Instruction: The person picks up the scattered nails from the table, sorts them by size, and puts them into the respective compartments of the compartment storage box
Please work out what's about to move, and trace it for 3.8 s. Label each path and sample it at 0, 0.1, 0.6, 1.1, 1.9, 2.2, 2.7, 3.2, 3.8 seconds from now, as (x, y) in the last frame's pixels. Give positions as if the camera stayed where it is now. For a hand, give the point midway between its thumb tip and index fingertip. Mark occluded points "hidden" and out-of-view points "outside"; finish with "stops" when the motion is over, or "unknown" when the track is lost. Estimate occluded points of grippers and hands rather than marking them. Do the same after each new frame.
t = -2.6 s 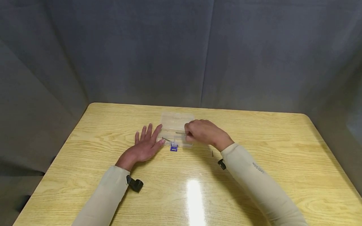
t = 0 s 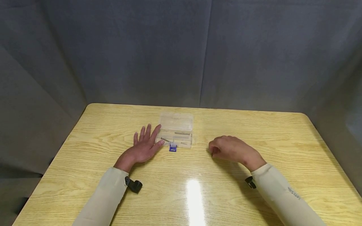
right hand: (212, 154) (212, 154) (213, 154) (213, 155) (207, 147) (202, 145) (193, 140) (187, 137) unknown

